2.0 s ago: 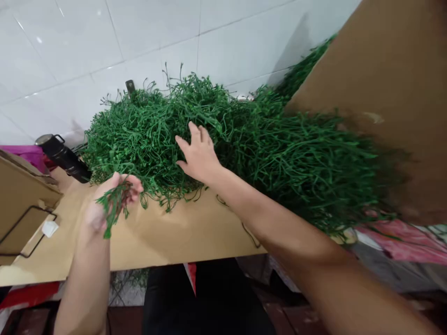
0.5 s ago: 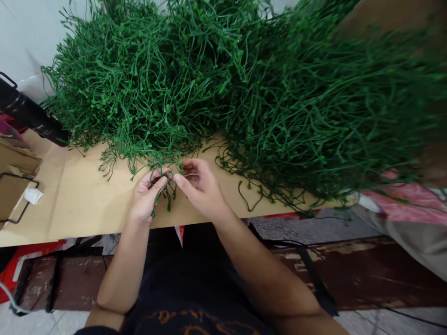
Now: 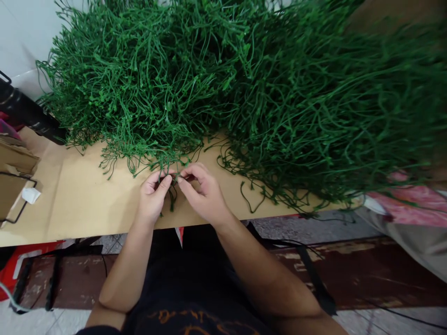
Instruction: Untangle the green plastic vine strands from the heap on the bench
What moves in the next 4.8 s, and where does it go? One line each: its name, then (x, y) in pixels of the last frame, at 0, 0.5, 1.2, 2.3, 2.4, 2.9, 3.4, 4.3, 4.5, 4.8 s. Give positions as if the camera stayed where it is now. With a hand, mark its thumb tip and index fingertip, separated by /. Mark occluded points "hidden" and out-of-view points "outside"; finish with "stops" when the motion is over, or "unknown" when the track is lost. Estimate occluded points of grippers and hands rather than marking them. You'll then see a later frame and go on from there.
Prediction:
small bunch of green plastic vine strands: (170, 189) (171, 191) (173, 187) (183, 189) (185, 191) (161, 196) (183, 183) (186, 193) stops
left hand: (174, 176)/(174, 173) (176, 177)/(173, 176) (158, 169)/(160, 175) (190, 174)/(186, 182) (193, 175)/(185, 186) (161, 163)/(161, 181) (179, 165)/(180, 166) (187, 172)/(181, 182) (186, 171)/(179, 184) (186, 175)/(183, 185)
right hand: (178, 179)/(179, 182) (175, 178)/(182, 185) (184, 169)/(189, 182) (190, 170)/(195, 186) (190, 166)/(200, 184) (213, 144)/(221, 168) unknown

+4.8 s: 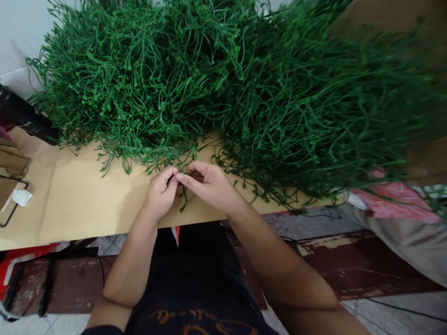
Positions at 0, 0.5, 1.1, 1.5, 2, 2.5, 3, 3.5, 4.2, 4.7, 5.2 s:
small bunch of green plastic vine strands: (182, 193) (179, 189) (180, 185) (180, 189) (177, 188) (150, 193) (173, 187) (170, 190) (171, 182) (166, 185) (165, 185)
left hand: (181, 175)/(179, 184) (179, 176)/(180, 175) (180, 174)/(181, 173) (181, 171)/(171, 185) (177, 167)/(169, 181) (155, 159)/(155, 177) (170, 165)/(174, 170) (169, 164)/(168, 171) (166, 163)/(166, 165) (166, 164)/(166, 166) (161, 165)/(161, 167)
right hand: (175, 179)/(187, 182) (180, 175)/(184, 179) (185, 174)/(181, 174) (182, 177)/(184, 181) (179, 174)/(189, 174) (190, 166)/(200, 181) (165, 177)/(172, 177) (174, 178)/(180, 190) unknown

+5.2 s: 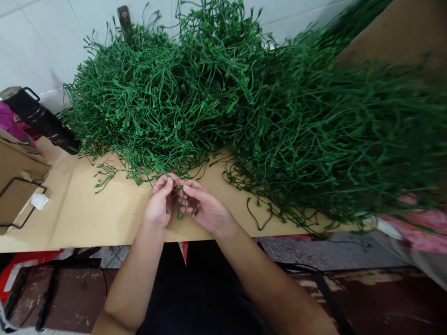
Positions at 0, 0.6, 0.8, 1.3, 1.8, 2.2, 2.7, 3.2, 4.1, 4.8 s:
small bunch of green plastic vine strands: (178, 197) (184, 195) (178, 198) (171, 202) hidden hidden hidden hidden hidden hidden
tangled cluster of green plastic vine strands: hidden hidden hidden hidden hidden (174, 182) (188, 186) (189, 187) (164, 210) (167, 190)
small green plastic vine sprig: (105, 175) (105, 175) (105, 175) (105, 175) (105, 175) (105, 175) (105, 175) (126, 180) (121, 171) hidden
left hand: (175, 178)/(174, 180) (174, 178)/(175, 181) (175, 178)/(177, 181) (175, 176)/(174, 181) (200, 192)/(200, 194) (195, 199)/(200, 197) (162, 190)/(158, 175) (127, 173)/(129, 177) (120, 167)/(123, 168) (142, 184)/(135, 183)
right hand: (183, 190)/(185, 191) (192, 181)/(195, 195) (178, 191)/(178, 198) (165, 221)/(175, 232) (270, 126)/(267, 104) (189, 174)/(189, 177) (191, 182)/(187, 177) (211, 170)/(207, 172) (160, 230)/(149, 209) (186, 204)/(192, 186)

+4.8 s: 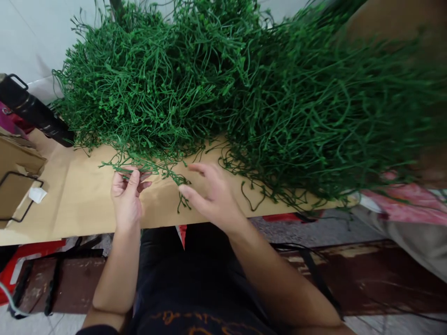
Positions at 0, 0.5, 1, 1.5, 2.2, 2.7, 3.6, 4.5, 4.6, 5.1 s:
tangled cluster of green plastic vine strands: (164, 175) (174, 183) (179, 185) (179, 189) (181, 194) (180, 195) (171, 195) (169, 187) (171, 187) (175, 188)
left hand: (139, 170)/(132, 170) (152, 182)/(149, 165) (176, 183)/(177, 178) (180, 178)/(176, 189) (179, 177)/(176, 186) (183, 180)/(178, 190) (172, 178)/(169, 188) (166, 171)/(163, 177) (171, 171)/(170, 179) (174, 176)/(173, 178)
right hand: (183, 187)/(188, 170) (179, 181)/(175, 186) (185, 181)/(184, 183) (185, 175)/(192, 187) (171, 181)/(182, 180) (184, 178)/(186, 181) (179, 181)/(189, 188) (187, 161)/(186, 172) (172, 176)/(178, 181) (179, 175)/(182, 183)

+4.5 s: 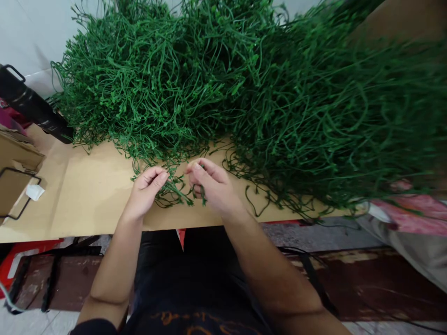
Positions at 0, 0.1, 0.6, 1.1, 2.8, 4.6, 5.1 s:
tangled cluster of green plastic vine strands: (171, 190) (173, 190) (178, 192) (178, 197) (171, 183) (166, 184) (167, 184)
left hand: (168, 174)/(165, 179) (174, 174)/(172, 181) (177, 179)/(175, 181) (179, 182)/(176, 192) (174, 168)/(167, 174) (167, 153)/(160, 167) (164, 156)/(159, 166)
right hand: (192, 164)/(189, 174) (175, 180)/(180, 183) (182, 179)/(185, 186) (189, 179)/(194, 187) (249, 127)/(242, 114) (270, 130)/(259, 101) (202, 159)/(196, 154)

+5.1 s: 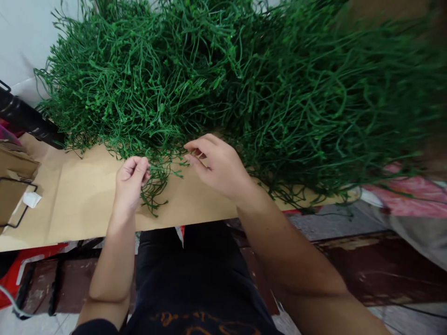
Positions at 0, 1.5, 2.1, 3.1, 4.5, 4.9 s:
tangled cluster of green plastic vine strands: (155, 184) (145, 197) (158, 196) (157, 197) (156, 196) (142, 189)
left hand: (150, 157)/(147, 168) (147, 165)/(142, 172) (161, 165)/(154, 171) (167, 178)/(163, 182) (161, 170)/(155, 177) (133, 162)/(128, 169)
right hand: (188, 157)/(183, 152) (234, 139)/(219, 127) (161, 181)/(167, 178) (163, 191)/(169, 194) (158, 181)/(173, 191) (153, 187)/(161, 183)

